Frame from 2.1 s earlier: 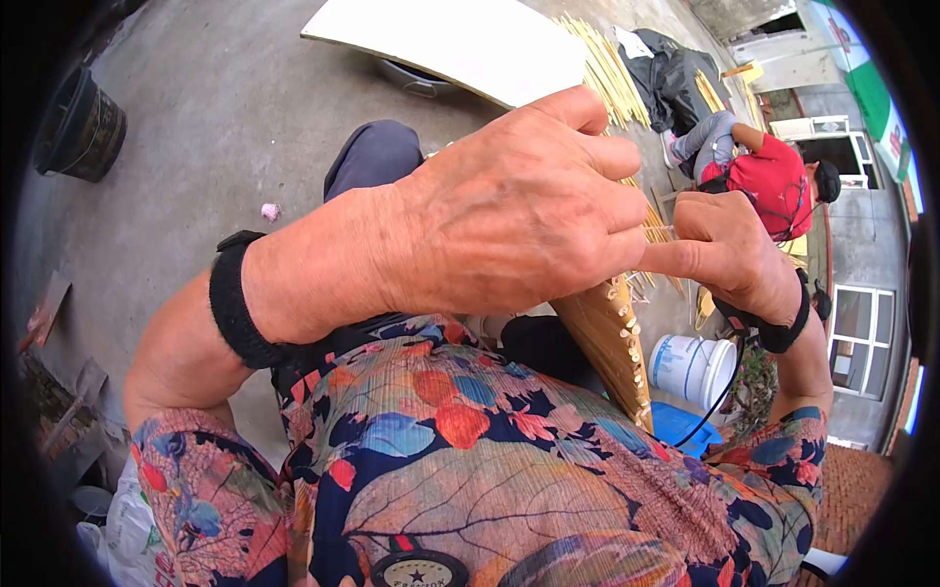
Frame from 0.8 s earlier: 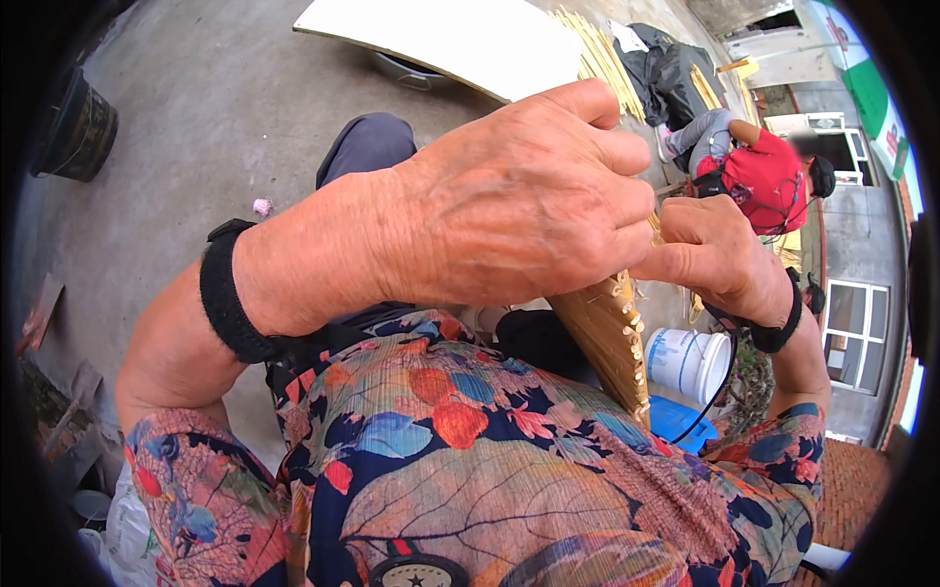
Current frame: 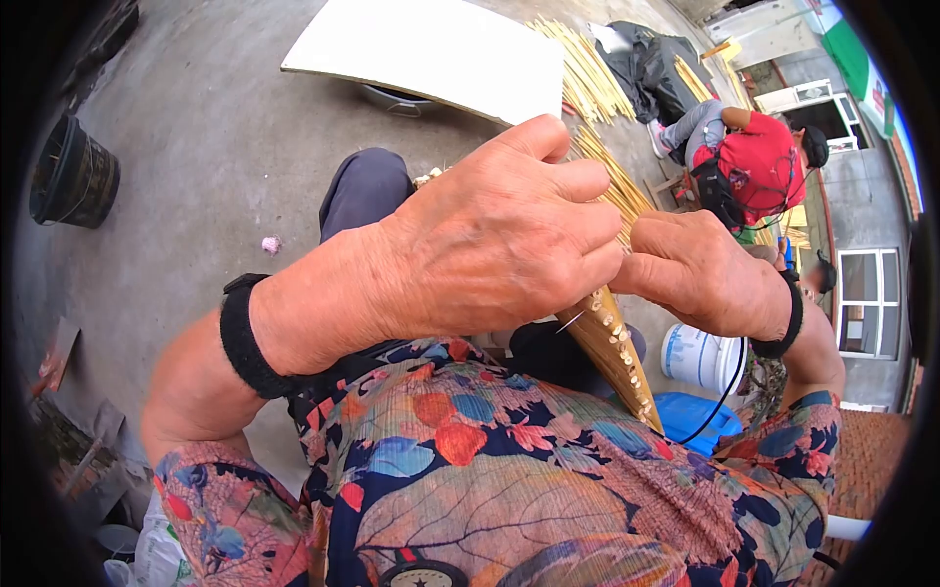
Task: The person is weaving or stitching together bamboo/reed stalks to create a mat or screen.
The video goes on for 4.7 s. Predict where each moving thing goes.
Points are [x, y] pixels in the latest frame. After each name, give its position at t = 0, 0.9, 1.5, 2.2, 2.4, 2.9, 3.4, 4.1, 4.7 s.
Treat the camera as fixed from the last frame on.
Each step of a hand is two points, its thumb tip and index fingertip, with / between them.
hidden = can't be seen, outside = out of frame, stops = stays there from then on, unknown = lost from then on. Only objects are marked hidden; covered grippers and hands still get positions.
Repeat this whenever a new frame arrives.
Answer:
stitched reed mat: [599, 330] [638, 303] [659, 254] [653, 210] [651, 209] [647, 194] [667, 196] [699, 203] [707, 202]
needle with pink thread: [573, 318] [596, 293] [642, 218] [716, 213] [736, 213] [782, 212] [711, 348] [657, 178] [687, 176]
left hand: [564, 280]/[560, 250] [591, 249]/[610, 221] [646, 194]/[652, 158] [666, 122]/[643, 92] [662, 115]/[644, 86] [661, 121]/[630, 85] [659, 135]/[632, 99] [671, 165]/[651, 123] [675, 163]/[670, 123]
right hand: [631, 286]/[613, 272] [635, 258]/[645, 220] [772, 327]/[785, 321] [699, 151]/[712, 144] [693, 147]/[703, 144] [818, 221]/[801, 214] [730, 333]/[721, 332] [658, 194]/[662, 185] [690, 200]/[677, 194]

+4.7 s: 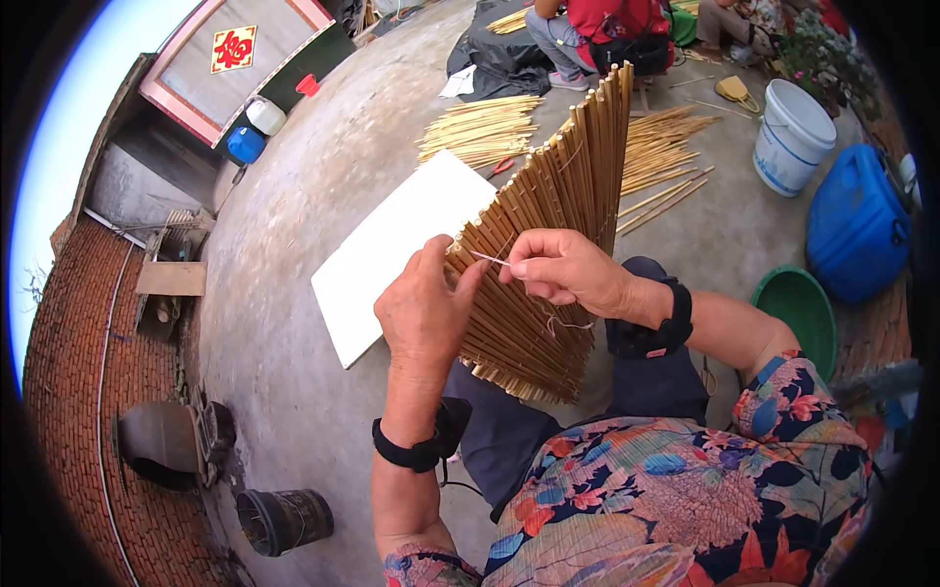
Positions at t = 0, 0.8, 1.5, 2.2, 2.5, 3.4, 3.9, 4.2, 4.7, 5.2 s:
stitched reed mat: [543, 220] [556, 217] [533, 247] [532, 254] [531, 250] [534, 252] [533, 252] [535, 252] [535, 249] [532, 244]
needle with pink thread: [492, 260] [454, 265] [558, 244] [754, 219] [783, 217] [825, 173] [827, 126] [822, 97] [476, 244] [466, 248]
left hand: [481, 261]/[443, 251] [457, 267]/[437, 243] [468, 253]/[436, 241] [457, 262]/[432, 261] stops
right hand: [513, 270]/[510, 274] [444, 328]/[461, 323] [578, 246]/[571, 257] [752, 218]/[752, 222] [784, 214]/[783, 217] [827, 166]/[826, 169] [842, 128]/[836, 111] [828, 84]/[813, 61] [496, 244]/[492, 236] [488, 251]/[473, 238]

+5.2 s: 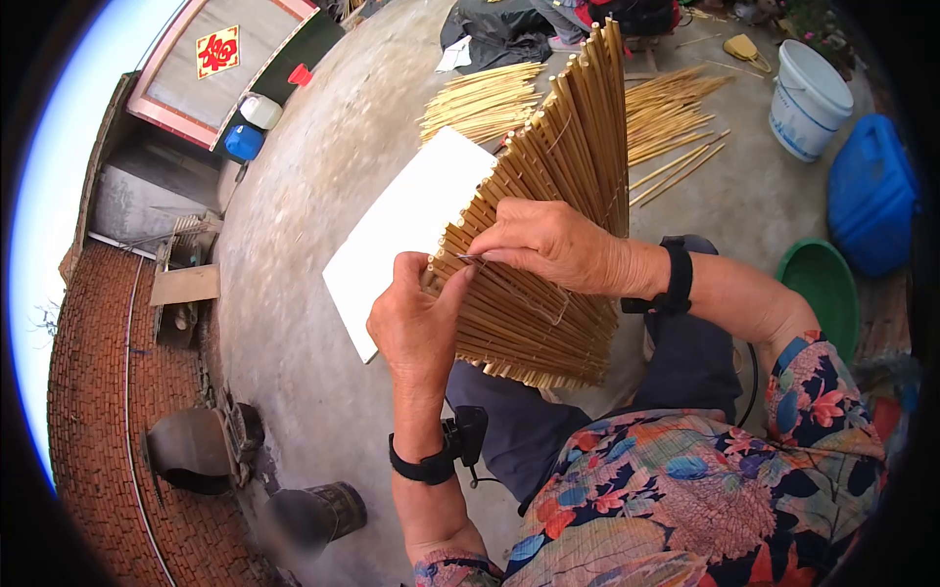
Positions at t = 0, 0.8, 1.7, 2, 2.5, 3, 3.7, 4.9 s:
stitched reed mat: [543, 242] [540, 240] [714, 214] [691, 278] [680, 300] [676, 309] [676, 308] [671, 318]
needle with pink thread: [468, 257] [465, 257] [663, 281] [656, 369] [675, 402] [689, 413] hidden [641, 378]
left hand: [467, 267]/[427, 266] [462, 266]/[425, 265] [632, 272]/[620, 264] [619, 353]/[609, 335] [628, 388]/[619, 375] [640, 398]/[630, 384] [643, 397]/[630, 384] [623, 405]/[606, 379]
right hand: [493, 257]/[475, 245] [485, 255]/[474, 246] [683, 292]/[663, 275] [678, 388]/[658, 385] [692, 423]/[679, 415] [700, 424]/[691, 417] [696, 420]/[685, 411] [686, 411]/[670, 405]

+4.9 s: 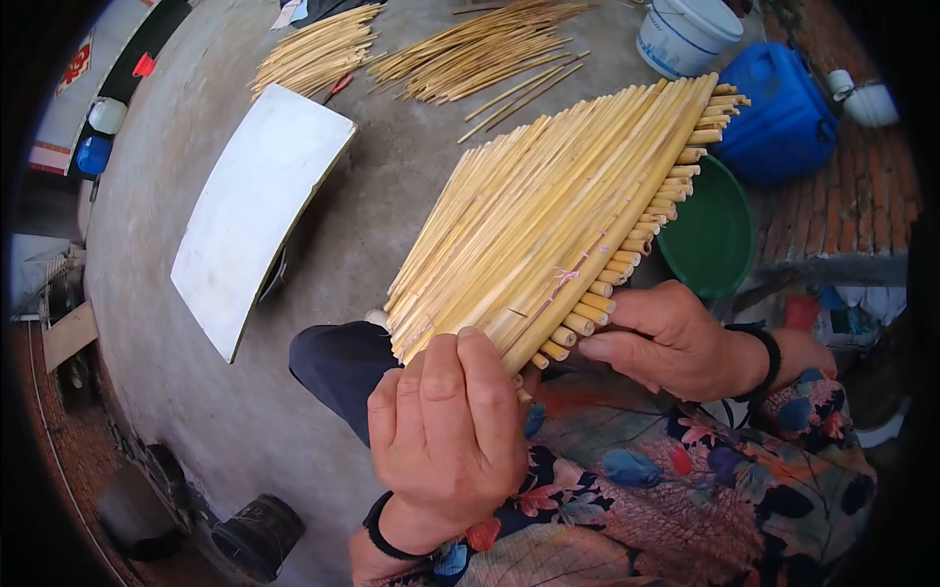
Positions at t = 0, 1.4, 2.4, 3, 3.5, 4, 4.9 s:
stitched reed mat: [543, 223] [547, 196] [559, 189] [578, 192] [581, 168] [508, 174] [493, 181]
needle with pink thread: [519, 313] [535, 275] [527, 248] [584, 224] [553, 227] [498, 248] [511, 250]
left hand: [500, 355]/[466, 325] [514, 312]/[502, 286] [524, 294]/[515, 272] [564, 277]/[564, 241] [534, 275]/[546, 240] [491, 276]/[490, 252] [508, 278]/[502, 254]
right hand: [592, 345]/[567, 340] [609, 297]/[589, 322] [600, 259]/[593, 292] [699, 229]/[648, 221] [658, 182]/[615, 168] [576, 198]/[542, 216] [535, 227]/[525, 268]

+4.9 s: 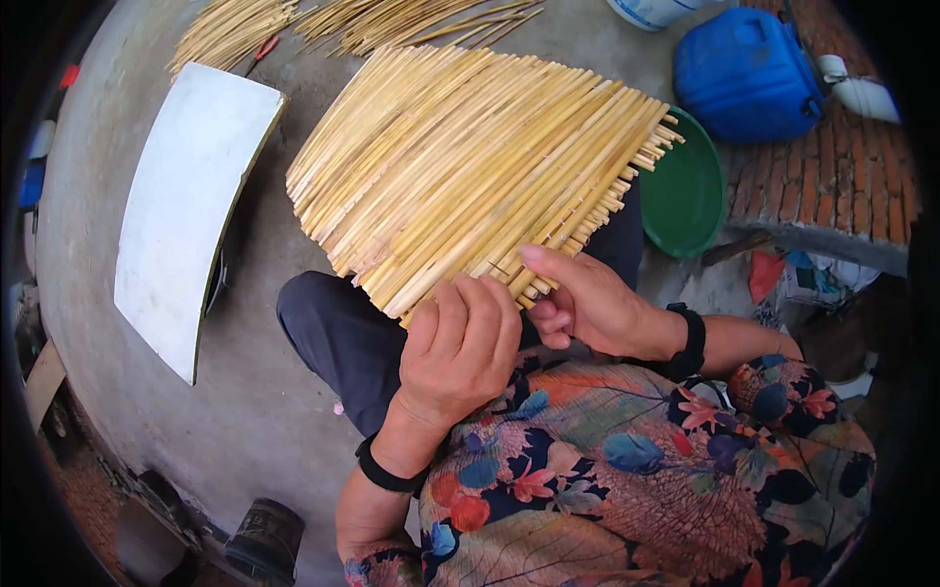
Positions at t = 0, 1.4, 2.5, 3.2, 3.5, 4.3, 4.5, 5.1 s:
stitched reed mat: [467, 173] [461, 160] [428, 197] [406, 205] [396, 206] [390, 219] [419, 214] [394, 328]
needle with pink thread: [498, 269] [495, 254] [481, 270] [452, 271] [455, 265] [417, 270] [435, 156] hidden
left hand: [496, 307]/[487, 275] [491, 294]/[485, 268] [483, 303]/[472, 286] [456, 321]/[451, 296] [465, 323]/[459, 297] [439, 319]/[429, 294] [474, 321]/[472, 299] [366, 385]/[357, 380]
right hand: [527, 236]/[513, 282] [518, 253]/[528, 238] [491, 275]/[500, 259] [478, 288]/[492, 263] [472, 285]/[480, 269] [419, 277]/[437, 256] [203, 156]/[233, 136] unknown

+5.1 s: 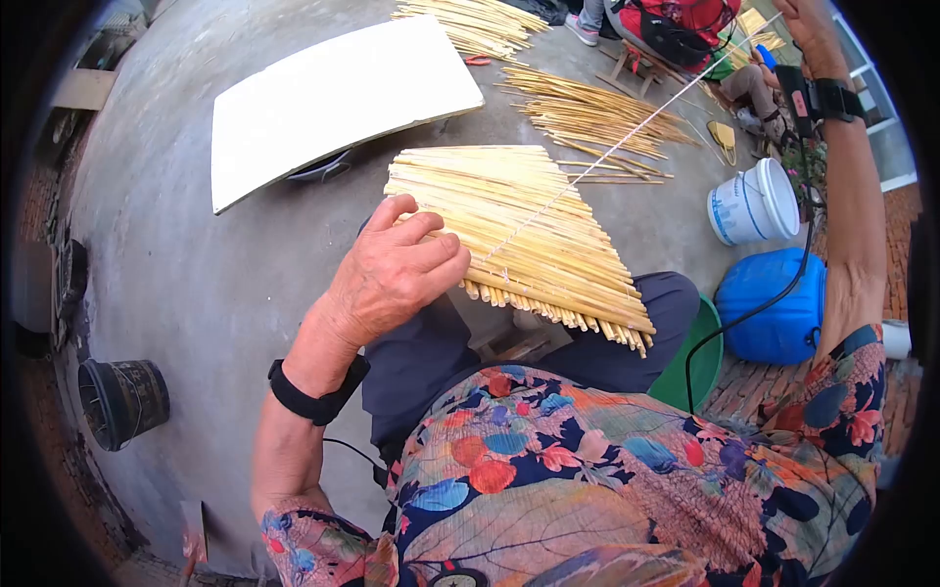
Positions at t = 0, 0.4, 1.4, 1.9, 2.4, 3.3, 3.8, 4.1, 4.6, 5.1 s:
stitched reed mat: [514, 235] [532, 226] [529, 219] [535, 267] [450, 290] [488, 228] [487, 226] [504, 231] [501, 191] [468, 200]
needle with pink thread: [778, 15] [483, 143] [534, 90] [422, 124] [326, 191] [489, 86] [478, 76] [470, 69] [488, 86] [462, 261]
left hand: [445, 267]/[451, 251] [439, 177]/[439, 152] [472, 181]/[458, 149] [451, 274]/[445, 251] [392, 323]/[396, 300] [423, 183]/[421, 120] [437, 165]/[416, 164] [432, 173]/[414, 172] [404, 225]/[410, 204] [366, 252]/[382, 234]
right hand: outside [494, 157]/[477, 145] [529, 79]/[524, 87] [450, 127]/[432, 150] [342, 199]/[338, 228] [494, 83]/[481, 99] [485, 86]/[475, 103] [483, 53]/[465, 73] [511, 93]/[497, 89] [508, 270]/[479, 250]

